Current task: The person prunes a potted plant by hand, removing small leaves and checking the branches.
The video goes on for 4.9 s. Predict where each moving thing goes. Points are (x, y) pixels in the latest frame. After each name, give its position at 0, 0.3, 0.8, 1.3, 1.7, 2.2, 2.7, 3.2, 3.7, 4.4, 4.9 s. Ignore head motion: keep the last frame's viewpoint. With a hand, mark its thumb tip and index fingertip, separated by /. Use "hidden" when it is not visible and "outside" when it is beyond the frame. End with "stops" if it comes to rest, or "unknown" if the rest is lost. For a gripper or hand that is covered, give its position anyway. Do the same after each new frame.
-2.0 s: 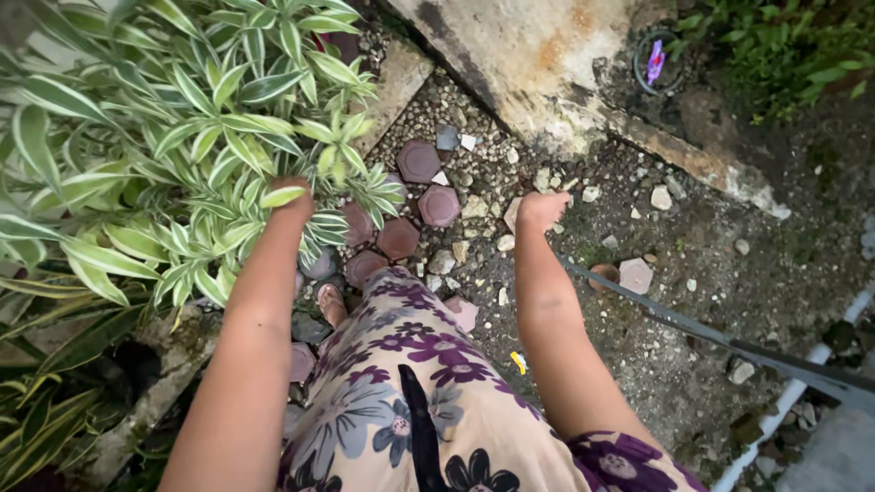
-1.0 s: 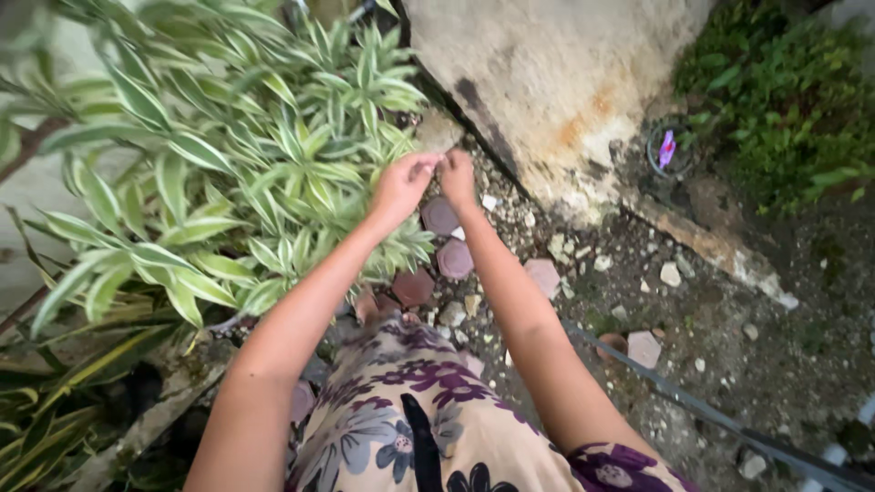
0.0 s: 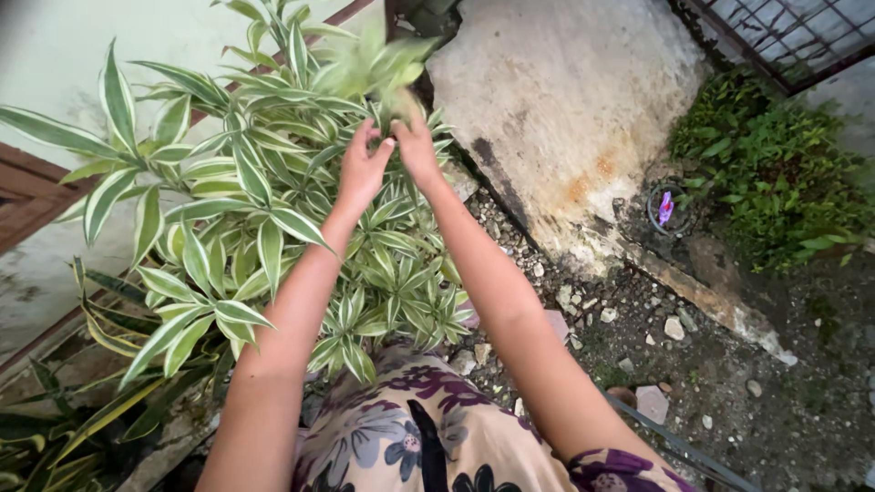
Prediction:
small plucked leaves: hidden hidden hidden hidden hidden (482, 152) hidden hidden hidden (448, 221) hidden
left hand: (389, 145)/(376, 125) (377, 141)/(378, 139) (378, 144)/(384, 148) (392, 149)/(394, 138) (400, 152)/(399, 153) (382, 156)/(385, 144) (452, 239)/(452, 236) (379, 250)/(363, 238) (513, 245)/(519, 243) (451, 222)/(455, 225) (342, 288)/(331, 274)
right hand: (397, 126)/(402, 99) (386, 160)/(384, 143) (395, 151)/(391, 144) (400, 148)/(397, 145) (422, 146)/(418, 149) (476, 155)/(473, 158) (409, 228)/(423, 232) (465, 238)/(462, 246) (504, 285)/(503, 293) (433, 316)/(425, 305) (419, 251)/(423, 250)

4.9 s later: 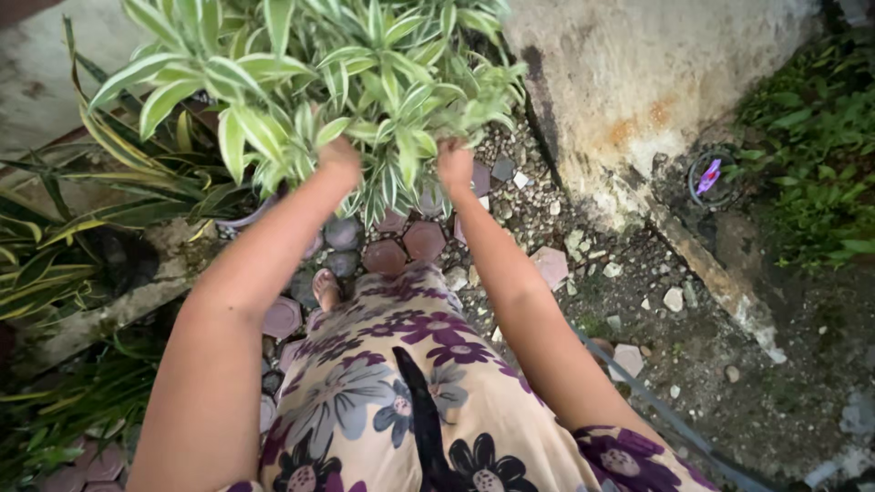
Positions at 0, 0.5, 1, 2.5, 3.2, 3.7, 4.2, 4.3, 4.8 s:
left hand: (355, 160)/(346, 142) (320, 140)/(321, 128) (334, 140)/(335, 134) (361, 146)/(358, 142) (412, 90)/(406, 80) (396, 77)/(392, 63) (392, 90)/(383, 72) (393, 94)/(386, 80) (390, 87)/(385, 72)
right hand: (443, 142)/(448, 143) (393, 218)/(389, 210) (385, 172)/(390, 157) (403, 183)/(405, 181) (430, 119)/(427, 127) (420, 117)/(409, 110) (402, 91)/(413, 84) (402, 92)/(411, 92) (420, 100)/(422, 96)

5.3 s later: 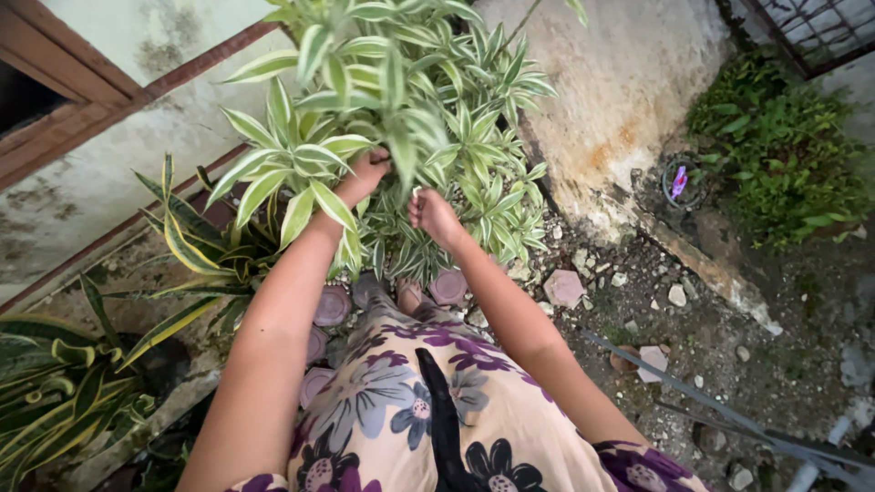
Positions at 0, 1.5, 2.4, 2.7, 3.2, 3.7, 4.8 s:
small plucked leaves: (416, 200) (379, 153) hidden hidden hidden hidden hidden
left hand: (388, 163)/(386, 156) (322, 121)/(313, 122) (344, 131)/(341, 148) (342, 133)/(332, 144) (325, 125)/(304, 133) (320, 137)/(316, 142) (329, 75)/(328, 75)
right hand: (419, 193)/(419, 200) (380, 135)/(373, 138) (353, 150)/(345, 158) (345, 154)/(340, 150) (385, 174)/(383, 180) (357, 123)/(353, 130) (352, 128)/(344, 122)

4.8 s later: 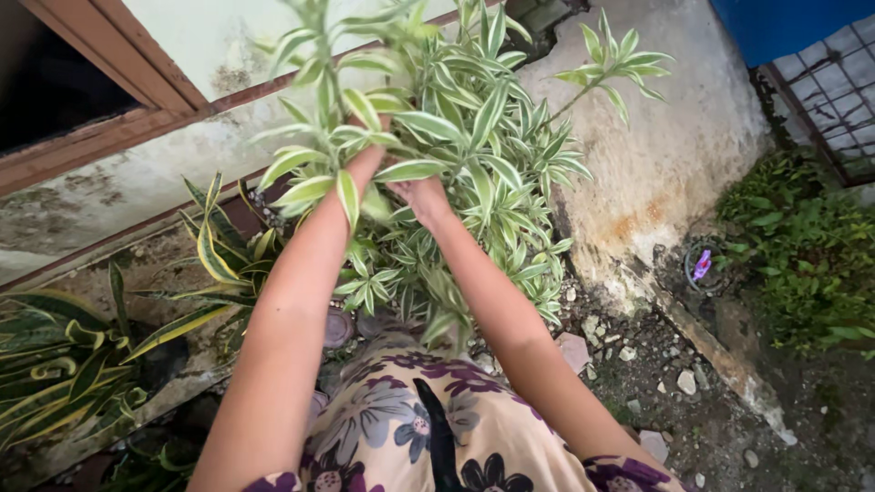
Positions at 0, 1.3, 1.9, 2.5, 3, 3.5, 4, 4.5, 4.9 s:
small plucked leaves: hidden hidden hidden (408, 201) hidden hidden hidden (655, 308) hidden
left hand: (389, 116)/(387, 116) (382, 149)/(379, 156) (383, 150)/(381, 149) (381, 168)/(385, 163) (402, 197)/(401, 177) (453, 224)/(453, 202) (555, 277)/(565, 248) (664, 310)/(671, 292) (638, 326)/(637, 327)
right hand: (402, 166)/(395, 160) (390, 172)/(395, 159) (403, 167)/(404, 163) (410, 187)/(405, 187) (402, 194)/(387, 196) (449, 235)/(441, 229) (541, 254)/(528, 242) (645, 317)/(639, 308) (632, 346)/(631, 354)

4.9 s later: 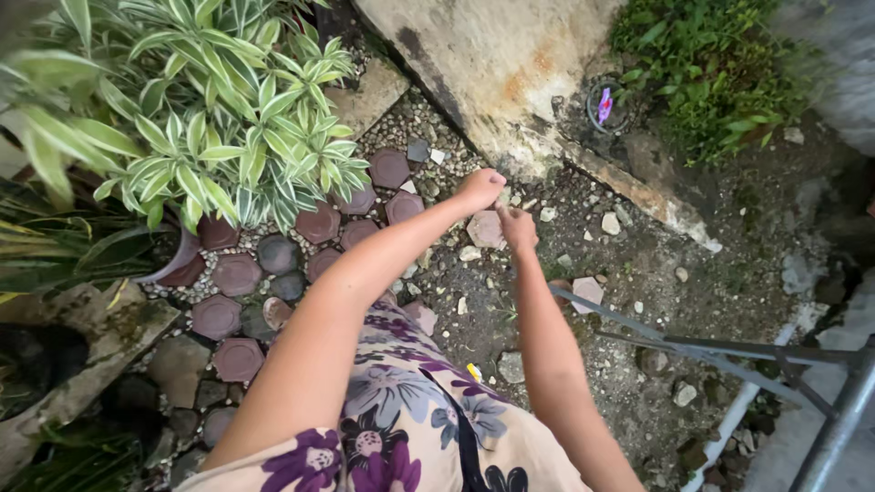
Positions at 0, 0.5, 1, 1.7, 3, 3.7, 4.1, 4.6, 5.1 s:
left hand: (500, 183)/(500, 185) (490, 190)/(487, 196) (469, 196)/(466, 201) (410, 206)/(408, 208) (333, 186)/(322, 174) (283, 187)/(286, 187) (291, 202)/(289, 199) (293, 215)/(296, 211) (303, 232)/(300, 213)
right hand: (501, 206)/(506, 214) (511, 209)/(516, 206) (484, 236)/(493, 217) (444, 223)/(448, 197) (339, 201)/(334, 195) (368, 236)/(374, 237) (347, 216)/(346, 215) (308, 216)/(306, 213) (307, 213)/(306, 218)

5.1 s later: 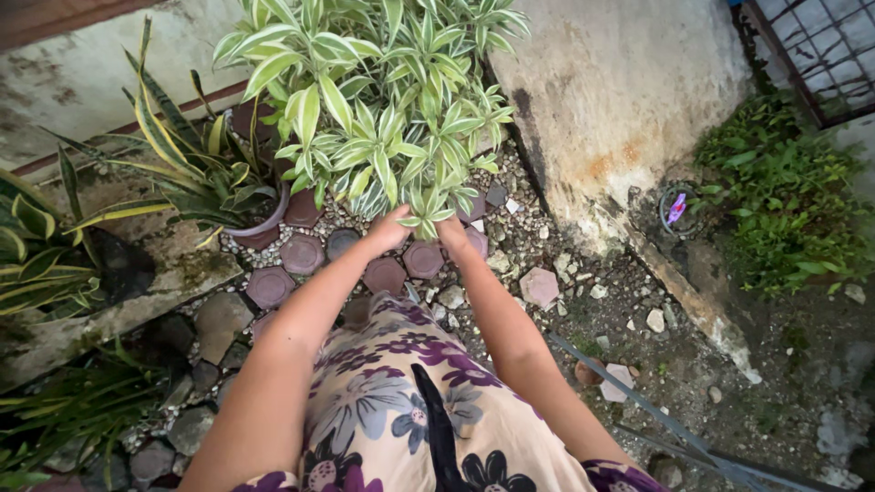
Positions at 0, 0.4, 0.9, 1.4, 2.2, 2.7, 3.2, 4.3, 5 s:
left hand: (419, 229)/(420, 213) (409, 215)/(404, 219) (434, 223)/(434, 232) (418, 175)/(400, 167) (398, 188)/(385, 189) (406, 197)/(393, 203) (402, 176)/(392, 185) (493, 254)/(494, 262) (444, 248)/(443, 255)
right hand: (430, 214)/(425, 218) (425, 227)/(420, 226) (441, 197)/(439, 195) (422, 225)/(419, 226) (406, 198)/(406, 199) (433, 210)/(432, 211) (483, 260)/(487, 267) (592, 256)/(601, 248) (478, 268)/(478, 262)

